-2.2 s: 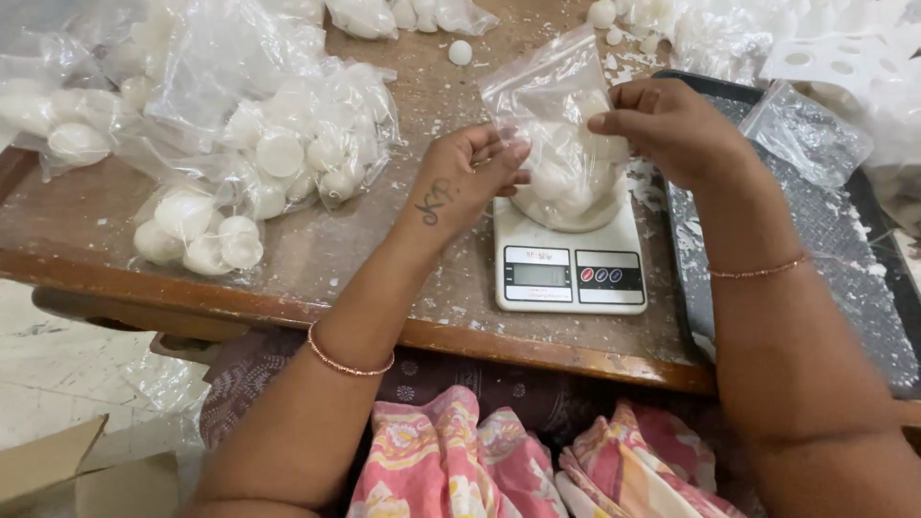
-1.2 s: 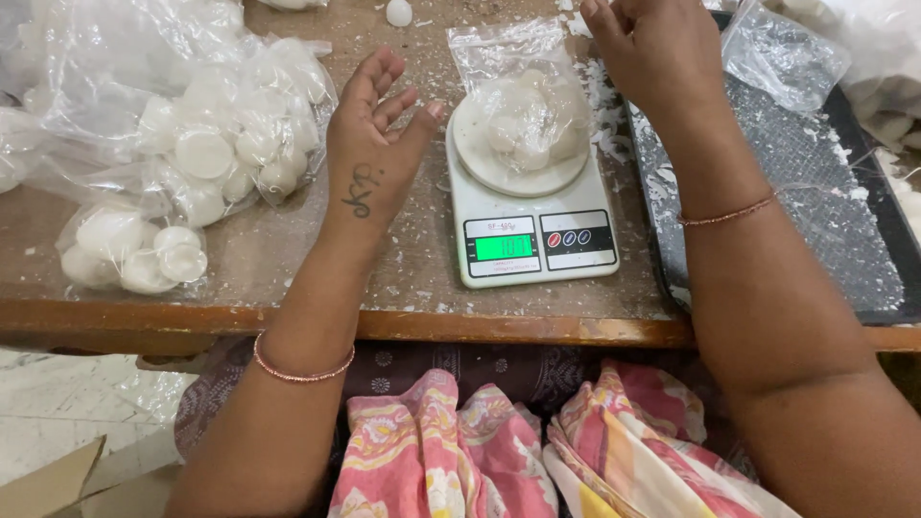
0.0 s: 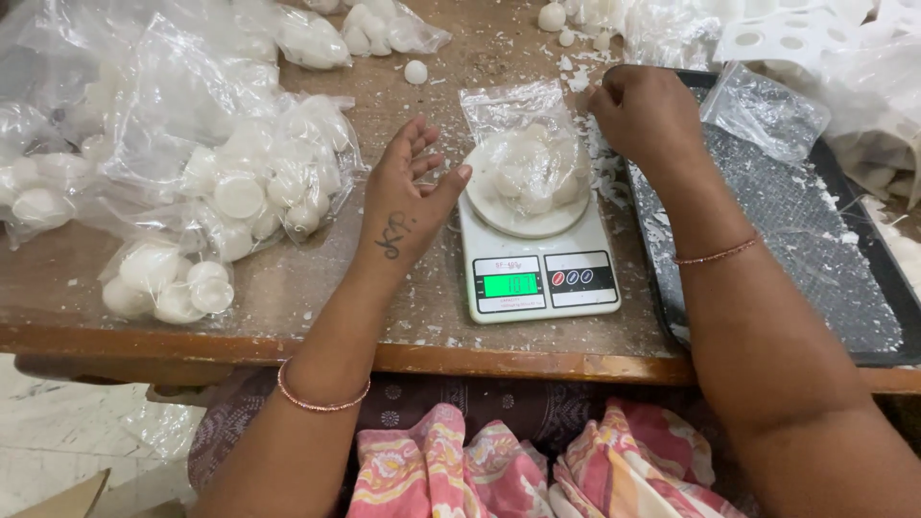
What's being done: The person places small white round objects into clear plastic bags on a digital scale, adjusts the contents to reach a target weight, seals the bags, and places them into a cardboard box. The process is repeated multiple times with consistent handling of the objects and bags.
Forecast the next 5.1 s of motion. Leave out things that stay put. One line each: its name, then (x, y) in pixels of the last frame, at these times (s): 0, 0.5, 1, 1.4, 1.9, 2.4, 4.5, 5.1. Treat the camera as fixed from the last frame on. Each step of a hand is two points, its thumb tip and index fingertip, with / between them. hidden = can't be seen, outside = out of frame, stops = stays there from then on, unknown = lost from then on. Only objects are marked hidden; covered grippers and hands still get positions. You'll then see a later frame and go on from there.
clear zip bag of white pieces: (530, 161) (530, 161) (528, 155) (511, 162) (690, 267) outside hidden hidden
clear bag of white round pieces: (167, 281) (167, 281) (167, 281) (167, 281) (167, 281) hidden (240, 219) (552, 121)
left hand: (465, 173)/(417, 117) (470, 176)/(425, 122) (473, 179)/(428, 122) (504, 188)/(494, 146) (662, 297)/(668, 253) outside (293, 247)/(124, 170) (553, 179)/(503, 20)
right hand: (593, 92)/(606, 99) (565, 102)/(579, 128) (555, 113)/(557, 118) (548, 113)/(551, 123) (744, 317)/(724, 252) outside (806, 381)/(780, 340) (640, 136)/(637, 96)

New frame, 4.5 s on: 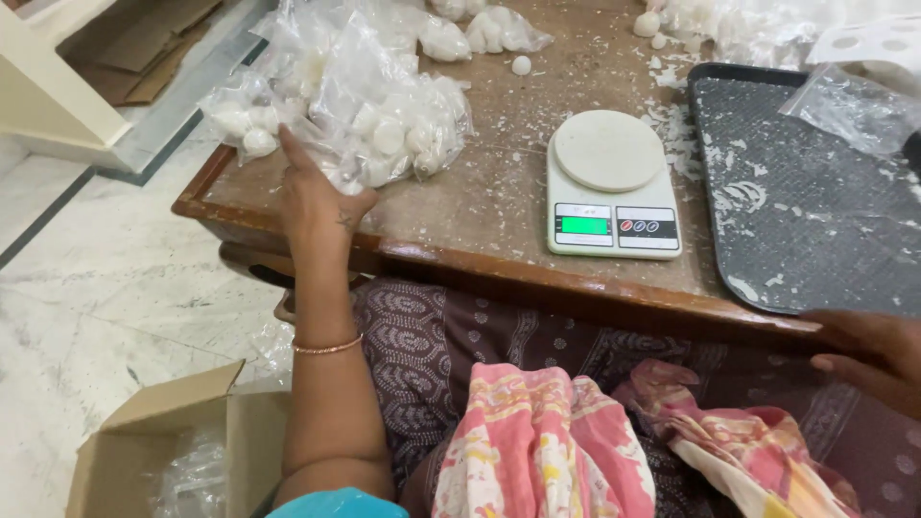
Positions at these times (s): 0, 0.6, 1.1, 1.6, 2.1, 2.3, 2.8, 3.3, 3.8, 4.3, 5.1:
clear bag of white round pieces: (340, 173) (588, 101) (578, 113) (578, 113) (578, 113) (574, 115) stops
left hand: (375, 198)/(271, 128) (586, 149)/(549, 18) (592, 116)/(528, 32) (519, 91)/(498, 58) (536, 102)/(512, 68) (537, 110)/(521, 91) (552, 132)/(531, 108) (543, 122)/(516, 96) (498, 65)/(481, 42) (464, 56)/(464, 41) (460, 53)/(466, 43)
right hand: (831, 359)/(810, 322) (663, 114)/(665, 82) (674, 93)/(678, 82) (685, 91)/(689, 84) (645, 85)/(648, 93) (624, 89)/(625, 116) (600, 102)/(622, 133) (634, 89)/(637, 88) (681, 76)/(681, 82) (686, 73)/(689, 75) (685, 73)/(688, 77)

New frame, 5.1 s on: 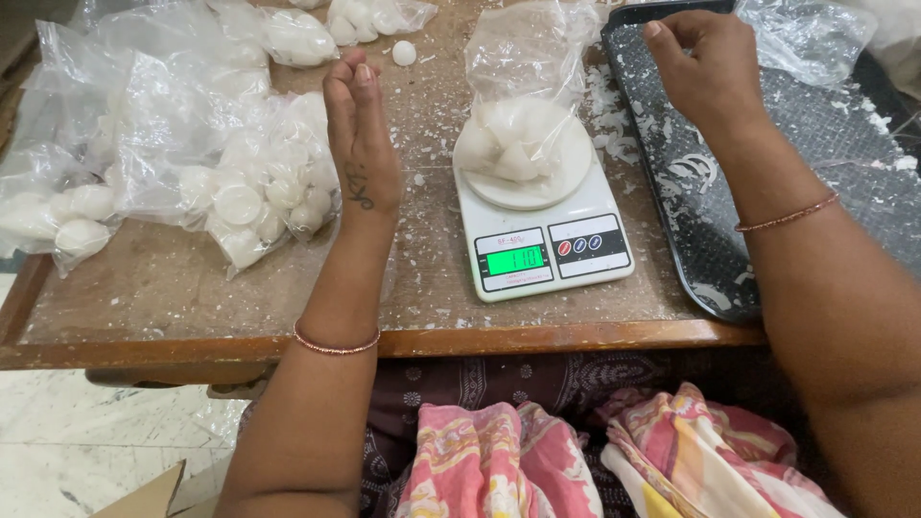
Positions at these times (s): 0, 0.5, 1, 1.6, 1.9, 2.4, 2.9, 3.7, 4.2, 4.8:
clear bag of white round pieces: (515, 124) (515, 124) (528, 111) (526, 99) (530, 108) (518, 127) (512, 113) (503, 119) (496, 109) (519, 125)
left hand: (356, 78)/(366, 54) (369, 81)/(378, 60) (484, 144)/(465, 133) (496, 165)/(473, 136) (493, 174)/(472, 138) (514, 195)/(491, 121) (516, 175)/(488, 135) (502, 159)/(482, 127) (493, 135)/(477, 108) (499, 136)/(481, 95)
right hand: (655, 31)/(658, 33) (644, 34)/(653, 37) (570, 88)/(568, 96) (596, 91)/(600, 87) (597, 109)/(594, 93) (559, 162)/(548, 102) (547, 151)/(538, 119) (549, 147)/(532, 107) (556, 119)/(536, 98) (565, 107)/(562, 99)

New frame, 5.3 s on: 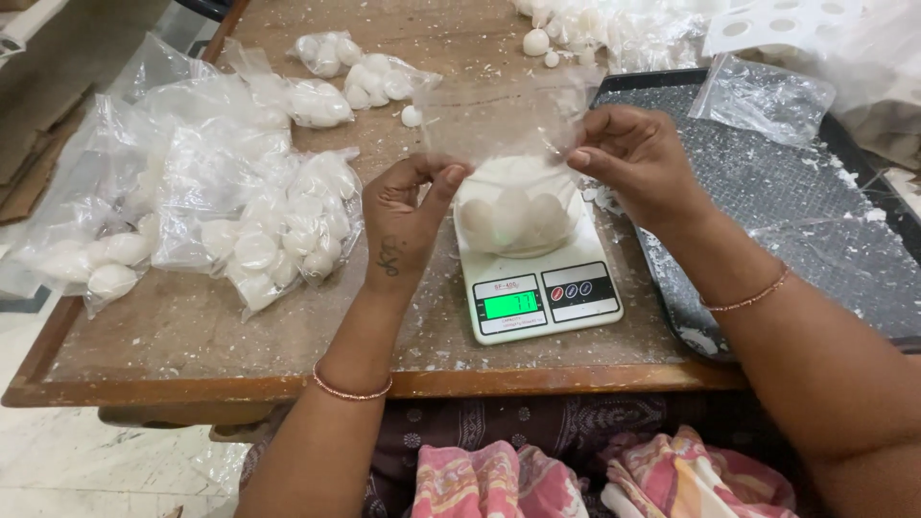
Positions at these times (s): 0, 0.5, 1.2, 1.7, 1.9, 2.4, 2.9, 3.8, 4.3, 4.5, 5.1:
clear bag of white round pieces: (511, 190) (518, 198) (545, 216) (531, 194) (529, 196) (526, 195) (526, 206) (511, 199) stops
left hand: (461, 171)/(463, 169) (444, 168)/(457, 159) (549, 170)/(533, 174) (489, 171)/(405, 106) (481, 171)/(407, 103) (473, 162)/(439, 100) (482, 177)/(467, 151) (492, 199)/(442, 146) (461, 174)/(421, 141) (455, 170)/(416, 138) (452, 168)/(409, 134)
right hand: (572, 158)/(577, 155) (590, 139)/(598, 147) (573, 196)/(579, 197) (595, 123)/(596, 127) (592, 136)/(609, 117) (583, 146)/(576, 126) (570, 145)/(573, 141) (559, 157)/(569, 131) (572, 137)/(574, 126) stops

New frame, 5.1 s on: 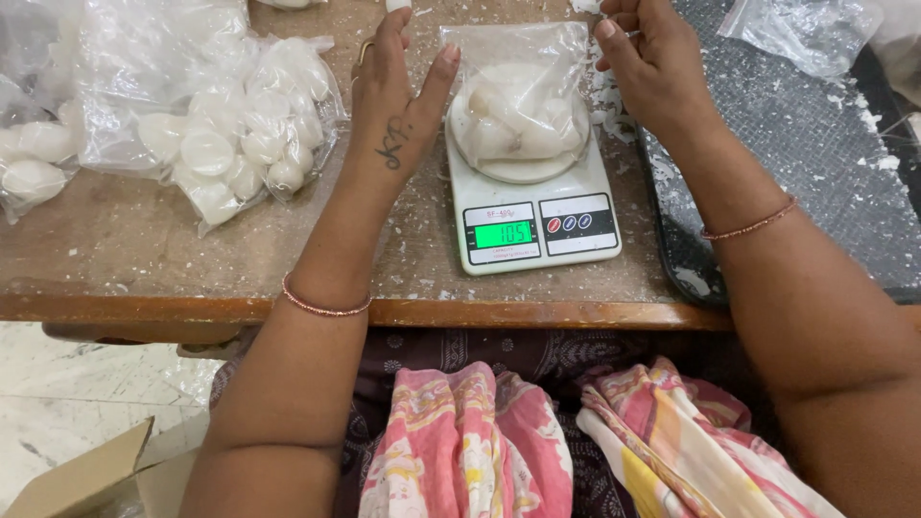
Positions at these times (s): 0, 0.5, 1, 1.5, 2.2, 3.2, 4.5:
clear bag of white round pieces: (518, 105) (518, 105) (517, 105) (601, 130) outside outside (916, 447)
left hand: (455, 56)/(402, 8) (460, 67)/(396, 15) (513, 140)/(411, 36) (540, 148)/(536, 104) (911, 507)/outside outside (848, 408)/(858, 342)
right hand: (602, 24)/(606, 15) (601, 27)/(603, 14) (560, 75)/(567, 14) (655, 97)/(660, 52) outside outside (750, 428)/(769, 401)

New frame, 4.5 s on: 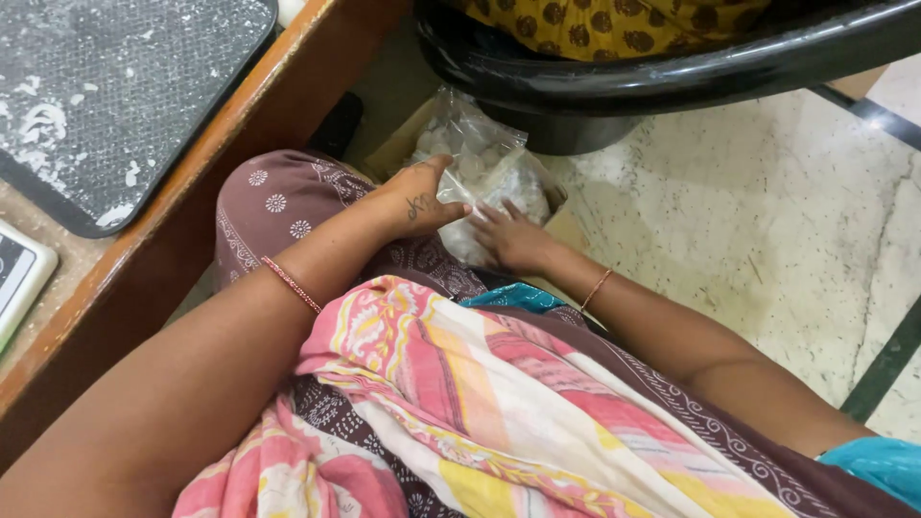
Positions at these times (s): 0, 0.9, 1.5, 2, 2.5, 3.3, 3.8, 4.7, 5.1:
clear bag of white round pieces: (472, 219) (499, 219) (499, 219) (507, 224) (500, 221) (492, 204) hidden hidden hidden
small cardboard box of filled bags: (482, 194) (477, 193) (534, 205) (528, 206) (527, 206) (521, 185) hidden hidden hidden
left hand: (467, 210)/(446, 154) (456, 210)/(447, 148) (461, 209)/(446, 147) (455, 212)/(443, 164) (455, 213)/(445, 153) (450, 158)/(448, 112) (114, 231)/(77, 181) outside outside
right hand: (479, 260)/(474, 229) (542, 250)/(545, 239) (563, 281)/(560, 275) (511, 263)/(510, 243) (502, 240)/(507, 234) (519, 250)/(517, 195) (511, 226)/(493, 190) outside outside

